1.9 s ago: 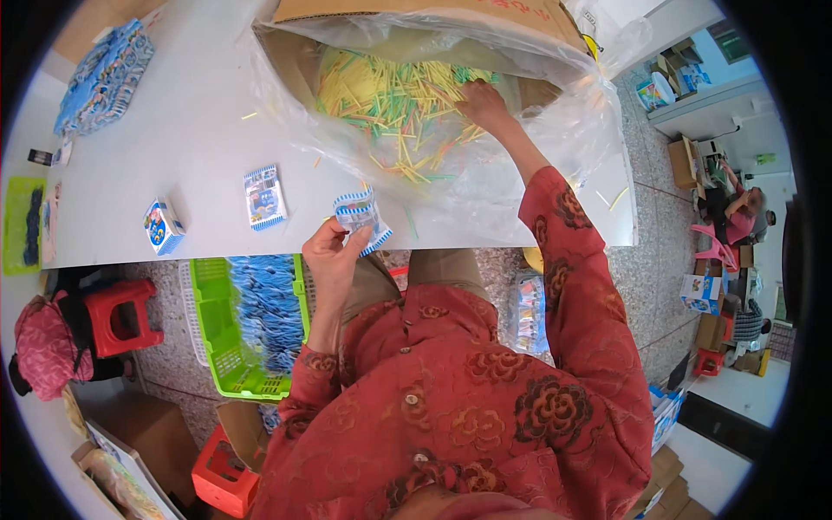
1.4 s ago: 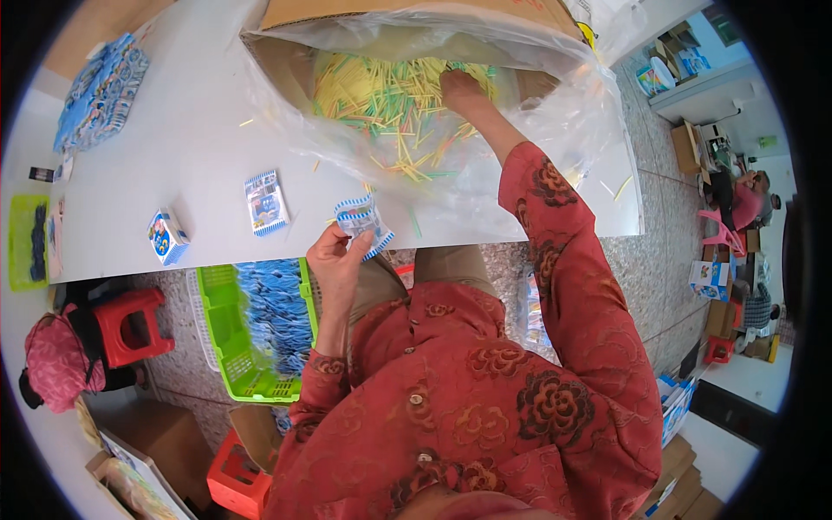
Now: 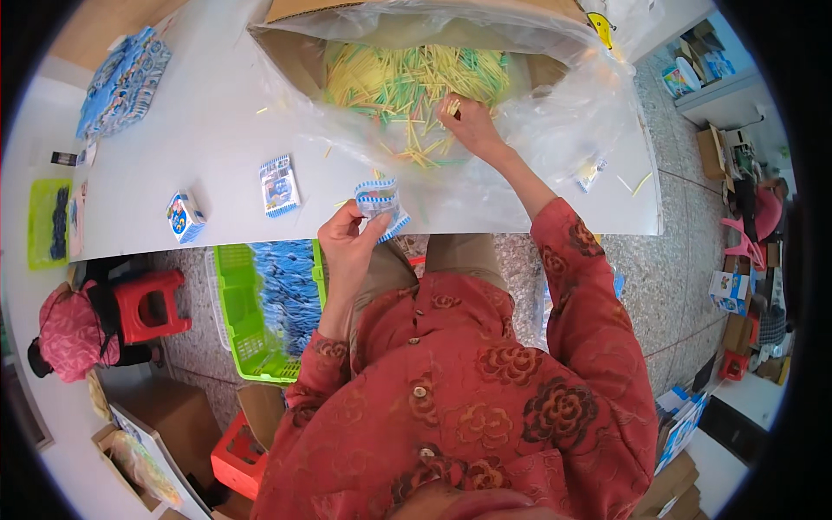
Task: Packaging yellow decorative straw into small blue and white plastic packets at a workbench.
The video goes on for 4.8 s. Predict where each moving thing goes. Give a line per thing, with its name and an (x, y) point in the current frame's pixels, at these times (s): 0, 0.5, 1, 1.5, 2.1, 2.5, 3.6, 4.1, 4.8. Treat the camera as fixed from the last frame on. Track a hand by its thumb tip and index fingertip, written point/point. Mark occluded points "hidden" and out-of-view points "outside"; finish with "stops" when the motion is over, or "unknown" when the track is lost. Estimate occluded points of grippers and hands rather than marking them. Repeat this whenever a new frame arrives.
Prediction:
blue and white plastic packet: (381, 208) (407, 190) (418, 188) (422, 191) (416, 193) (415, 187) (424, 170) (411, 163) (418, 167)
bunch of yellow straws: (452, 108) (471, 101) (453, 131) (449, 138) (447, 133) (436, 148) (428, 158) (412, 163) (415, 174)
left hand: (383, 217)/(379, 207) (405, 202)/(402, 197) (411, 199)/(409, 194) (414, 201)/(410, 196) (412, 201)/(408, 197) (413, 193)/(410, 188) (419, 183)/(419, 175) (409, 174)/(410, 161) (401, 178)/(400, 174)
right hand: (440, 112)/(443, 109) (456, 108)/(453, 107) (435, 144)/(437, 148) (431, 154)/(433, 153) (433, 142)/(430, 142) (424, 162)/(425, 158) (412, 114)/(392, 146) (428, 141)/(418, 127) (432, 150)/(426, 143)

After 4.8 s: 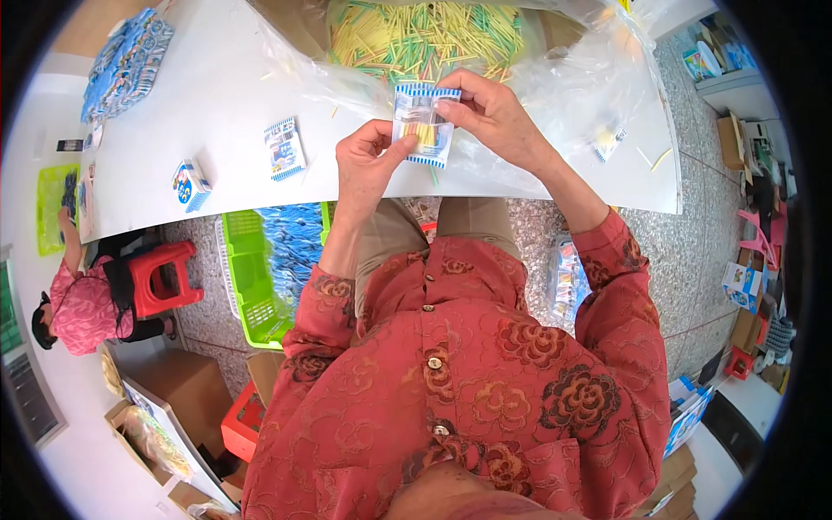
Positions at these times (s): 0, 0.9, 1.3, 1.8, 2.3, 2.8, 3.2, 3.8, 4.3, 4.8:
blue and white plastic packet: (424, 123) (654, 164) (607, 144) (603, 139) stops
bunch of yellow straws: (422, 133) (640, 162) (603, 142) (600, 141) (600, 141) hidden hidden hidden hidden hidden
blue and white plastic packet: (285, 148) (285, 148) (285, 148) (289, 147) (277, 146) (353, 163) (385, 166) (399, 163) (386, 159) (407, 176)
left hand: (409, 137)/(408, 133) (384, 150)/(387, 144) (278, 153)/(263, 145) (282, 142)/(266, 148) (259, 142)/(255, 145) (336, 150)/(340, 152) (380, 171)/(377, 166) unknown
right hand: (439, 107)/(434, 101) (643, 157)/(639, 150) (597, 138)/(608, 135) (622, 152)/(631, 142) (586, 167)/(583, 159) (379, 136)/(373, 111) (384, 150)/(395, 142) (403, 146)/(409, 138) (412, 150)/(393, 115) (416, 180)/(408, 164)

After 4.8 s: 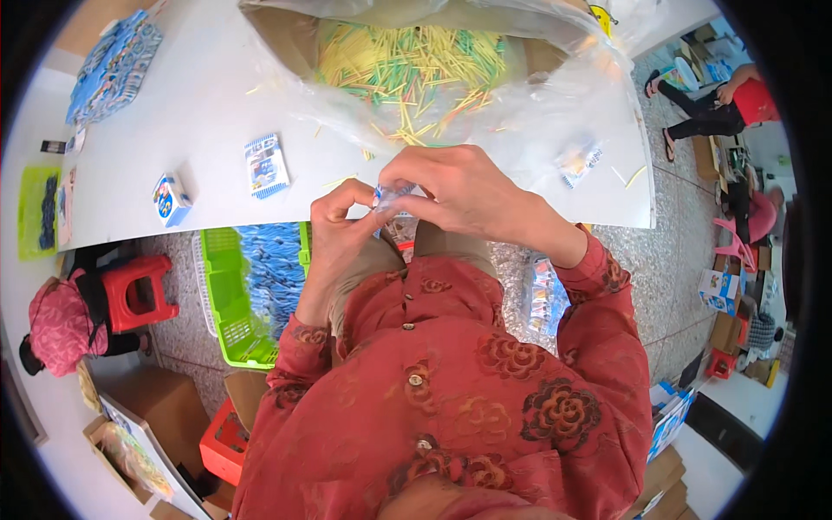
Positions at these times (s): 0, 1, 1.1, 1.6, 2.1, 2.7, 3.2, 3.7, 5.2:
blue and white plastic packet: (393, 199) (378, 171) (373, 171) (365, 174) (368, 173) (371, 174) (369, 178) (381, 175) (416, 132)
bunch of yellow and green straws: hidden hidden hidden hidden hidden hidden hidden (458, 74) (429, 103)
left hand: (390, 210)/(378, 207) (379, 192)/(375, 186) (379, 190)/(375, 180) (370, 194)/(367, 183) (371, 194)/(369, 188) (375, 194)/(372, 181) (371, 198)/(367, 178) (382, 196)/(380, 183) (410, 150)/(404, 147)
right hand: (401, 203)/(394, 187) (435, 92)/(431, 80) (466, 74)/(463, 61) (491, 59)/(489, 44) (493, 63)/(495, 49) (479, 64)/(481, 53) (489, 66)/(492, 57) (438, 87)/(451, 84) (423, 109)/(420, 99)

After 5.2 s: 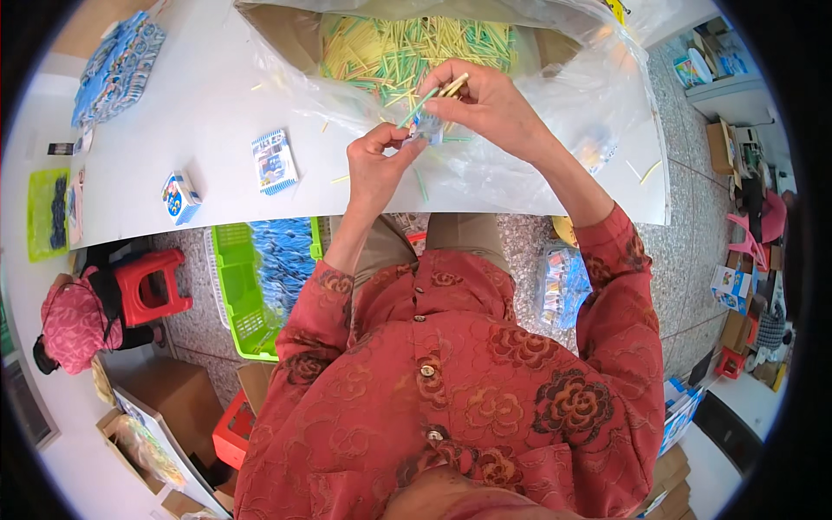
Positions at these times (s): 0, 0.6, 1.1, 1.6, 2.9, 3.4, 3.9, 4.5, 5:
blue and white plastic packet: (424, 127) (423, 118) (424, 117) (446, 134) (605, 171) (583, 165) stops
bunch of yellow and green straws: (435, 97) (429, 92) (425, 120) (437, 142) hidden hidden hidden hidden hidden
blue and white plastic packet: (274, 161) (274, 161) (274, 161) (274, 161) (274, 161) (278, 158) (270, 159) (293, 166) (341, 189)
left hand: (418, 145)/(412, 142) (420, 132)/(419, 126) (417, 133)/(425, 121) (418, 133)/(416, 125) (281, 156)/(269, 147) (268, 157)/(254, 164) (250, 155)/(248, 159) (277, 156)/(280, 156) (350, 188)/(353, 177)
right hand: (429, 104)/(426, 94) (439, 71)/(420, 73) (447, 95)/(432, 83) (451, 133)/(442, 121) (589, 163)/(597, 163) (605, 179)/(616, 170) (527, 197)/(519, 191) (345, 150)/(340, 121) (344, 168)/(350, 162)

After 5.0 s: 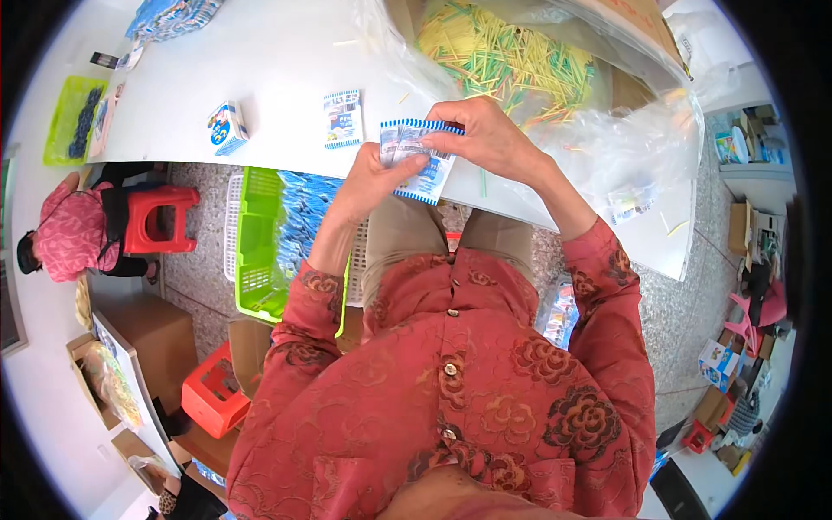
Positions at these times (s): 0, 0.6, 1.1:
right hand: (427, 140)/(431, 138) (444, 145)/(456, 139) (462, 159)/(454, 125)

